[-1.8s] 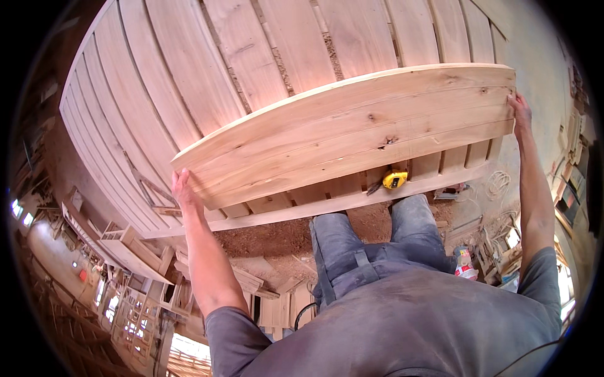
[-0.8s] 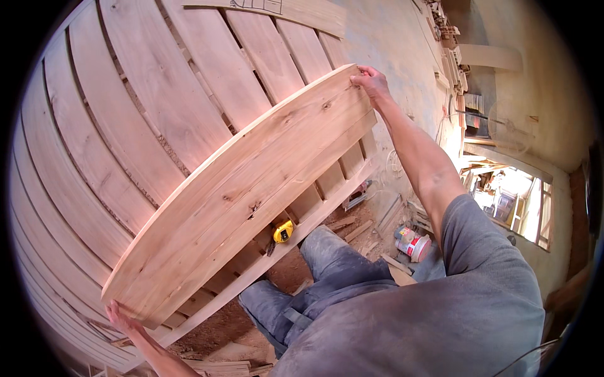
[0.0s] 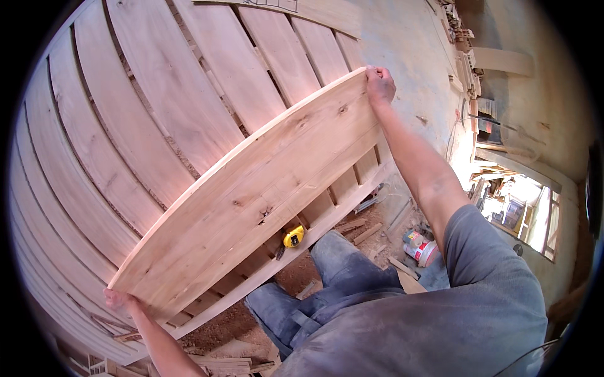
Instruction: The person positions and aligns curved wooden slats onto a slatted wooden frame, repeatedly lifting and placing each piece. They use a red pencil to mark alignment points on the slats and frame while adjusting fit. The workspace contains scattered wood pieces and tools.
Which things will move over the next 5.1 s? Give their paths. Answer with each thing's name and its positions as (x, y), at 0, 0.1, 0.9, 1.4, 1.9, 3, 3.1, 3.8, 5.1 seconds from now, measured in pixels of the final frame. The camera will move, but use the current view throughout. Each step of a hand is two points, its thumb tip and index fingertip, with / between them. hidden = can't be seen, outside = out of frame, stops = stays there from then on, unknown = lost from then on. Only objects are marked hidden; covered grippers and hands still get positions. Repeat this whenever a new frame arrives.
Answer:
long pale wooden slat: (236, 168) (234, 171) (222, 190) (235, 176) (233, 166) (191, 134) (189, 137) (193, 108) (173, 124)
long pale wooden slat with knots: (250, 190) (250, 190) (250, 190) (250, 190) (250, 190) (212, 158) (211, 159) (207, 125) (191, 132)
red pencil: hidden hidden hidden hidden hidden hidden hidden (308, 148) (274, 58)
left hand: (111, 287)/(113, 288) (112, 290)/(112, 290) (119, 292)/(118, 292) (114, 294)/(114, 294) (110, 292)/(108, 291) (168, 208)/(134, 169) (171, 192)/(156, 146) (137, 186)/(157, 129) (146, 172)/(154, 128)
right hand: (367, 67)/(372, 70) (370, 67)/(375, 71) (380, 68)/(382, 71) (376, 68)/(375, 73) (369, 70)/(368, 74) (352, 46)/(353, 50) (359, 41)/(360, 45) (298, 163)/(297, 138) (276, 94)/(255, 60)

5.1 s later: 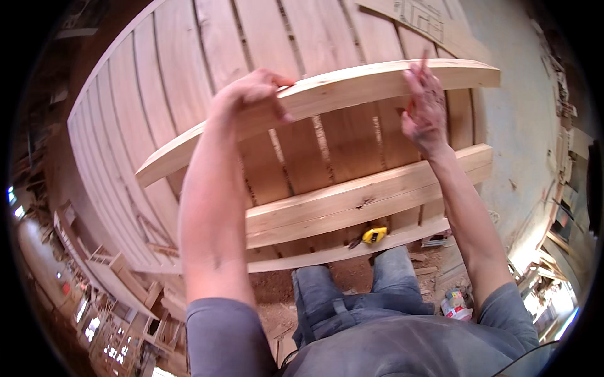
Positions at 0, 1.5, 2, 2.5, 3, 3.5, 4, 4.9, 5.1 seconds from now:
long pale wooden slat: (319, 92) (338, 64) (311, 60) (287, 68) (312, 63) (339, 61) (348, 75) (329, 106) (315, 109)
long pale wooden slat with knots: (323, 107) (351, 82) (313, 84) (302, 90) (314, 87) (353, 84) hidden hidden hidden
red pencil: (420, 75) (363, 155) (368, 156) (371, 151) (368, 153) (359, 155) (361, 157) (373, 159) (379, 157)
left hand: (279, 121)/(295, 89) (262, 100)/(271, 63) (280, 86)/(289, 58) (288, 94)/(293, 50) (285, 87)/(295, 55) (268, 97)/(275, 57) (272, 112)/(279, 71) (304, 158)/(294, 117) (318, 129)/(296, 90)
right hand: (412, 106)/(406, 71) (361, 186)/(363, 162) (368, 183)/(367, 163) (373, 181)/(370, 160) (370, 183)/(366, 163) (358, 185)/(358, 164) (358, 185)/(360, 164) (361, 183)/(369, 160) (365, 180)/(372, 157)

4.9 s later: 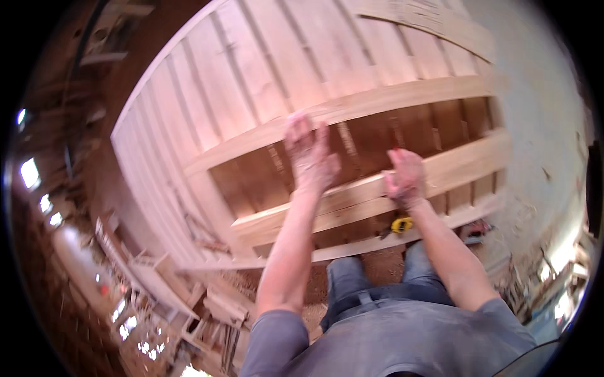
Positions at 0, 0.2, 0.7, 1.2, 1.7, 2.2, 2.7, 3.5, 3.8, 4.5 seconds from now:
long pale wooden slat: (349, 107) (343, 108) (349, 108) (353, 109) (356, 106) (343, 112) (342, 112) (353, 116) stops
long pale wooden slat with knots: hidden hidden hidden hidden hidden hidden hidden hidden (355, 128) (358, 141)
red pencil: (395, 151) (401, 149) (403, 150) (396, 147) (400, 91) (388, 61) (397, 54) (386, 61) (387, 65) (398, 105)
left hand: (334, 154)/(320, 119) (341, 127)/(319, 96) (324, 123)/(325, 97) (305, 142)/(286, 114) (297, 142)/(292, 125) (311, 138)/(290, 111) (325, 135)/(300, 109) (316, 141)/(293, 122) (318, 149)/(296, 127) (312, 166)/(311, 147)
right hand: (387, 174)/(392, 152) (390, 171)/(394, 149) (392, 172)/(396, 151) (387, 175)/(391, 153) (396, 128)/(401, 101) (393, 75)/(389, 74) (397, 74)/(398, 67) (389, 82)/(394, 87) (391, 87)/(396, 91) (415, 135)/(405, 120)

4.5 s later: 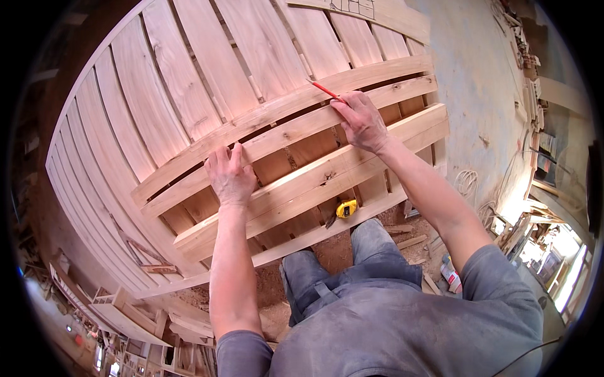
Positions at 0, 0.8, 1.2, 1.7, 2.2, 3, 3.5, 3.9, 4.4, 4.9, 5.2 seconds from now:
long pale wooden slat: (278, 109) (278, 109) (278, 109) (278, 109) (279, 118) (301, 124) (298, 134) (296, 141) (299, 133) (288, 140) (291, 141)
long pale wooden slat with knots: (288, 133) (300, 143) (293, 138) (303, 163) stops
red pencil: (327, 91) (332, 118) (321, 108) (334, 90) (324, 74) (344, 80) (442, 65) (437, 68) (443, 60) hidden hidden
left hand: (243, 166)/(240, 146) (244, 181)/(247, 160) (242, 178)/(243, 155) (214, 149)/(198, 164) (198, 147)/(199, 149) (246, 150)/(235, 137) (244, 152)/(238, 141) (245, 152)/(233, 141) (244, 156)/(226, 142) (254, 153)/(238, 138) (258, 153)/(243, 140)
right hand: (347, 119)/(335, 105) (345, 142)/(338, 128) (337, 131)/(331, 121) (338, 118)/(333, 104) (329, 103)/(326, 87) (346, 108)/(347, 92) (422, 62)/(431, 68) (426, 70)/(432, 78) (439, 68)/(439, 64) (449, 68)/(446, 63) (451, 71)/(447, 65)

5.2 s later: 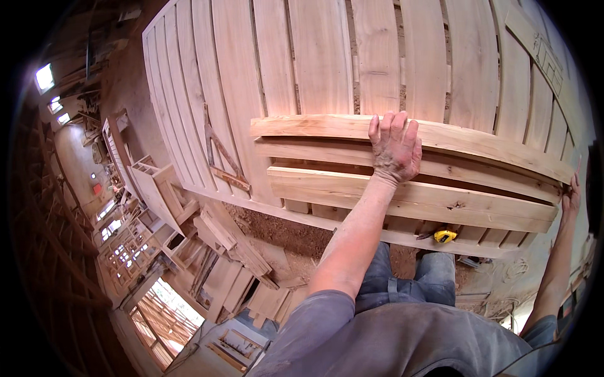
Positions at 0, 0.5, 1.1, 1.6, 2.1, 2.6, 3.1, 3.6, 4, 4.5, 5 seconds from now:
long pale wooden slat: (425, 134) (427, 131) (430, 149) (450, 152) (445, 145) (440, 142) (435, 141) (424, 141) (424, 141) (429, 112) (426, 109)
red pencil: hidden hidden hidden (567, 187) (567, 186) (567, 185) (566, 182) hidden hidden hidden (518, 99)
left hand: (417, 141)/(414, 121) (418, 138)/(416, 119) (409, 137)/(409, 125) (404, 136)/(402, 127) (400, 130)/(400, 125) (404, 130)/(402, 126) (405, 132)/(401, 130) (413, 133)/(409, 126) (418, 140)/(415, 118) (422, 139)/(418, 111) (408, 138)/(411, 114)
right hand: (573, 176)/(573, 168) (572, 174)/(572, 165) (567, 190)/(564, 189) (564, 184)/(558, 189) (564, 182)/(558, 186) (563, 182)/(561, 181) (560, 179)/(560, 180) (566, 179)/(563, 177) (566, 169)/(563, 175) (574, 151)/(573, 160) (520, 144)/(514, 115)

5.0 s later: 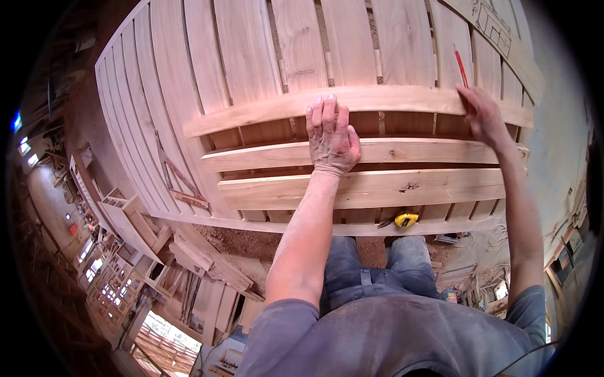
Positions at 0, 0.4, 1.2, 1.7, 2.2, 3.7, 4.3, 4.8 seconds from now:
long pale wooden slat: (368, 98) (358, 85) (364, 104) (369, 110) (366, 123) (231, 171) (190, 366) hidden
red pencil: (462, 70) (451, 63) (471, 87) (443, 89) (438, 102) hidden (464, 217) hidden
left hand: (348, 130)/(345, 105) (349, 129)/(351, 111) (320, 195)/(320, 183) (349, 168)/(352, 153) (326, 155)/(294, 166) (149, 225)/(142, 217) outside/(89, 355) unknown
right hand: (471, 114)/(459, 86) (470, 97)/(453, 76) (487, 129)/(473, 107) (457, 125)/(441, 102) (443, 130)/(431, 109) (473, 148)/(473, 141) (452, 222)/(457, 209) unknown

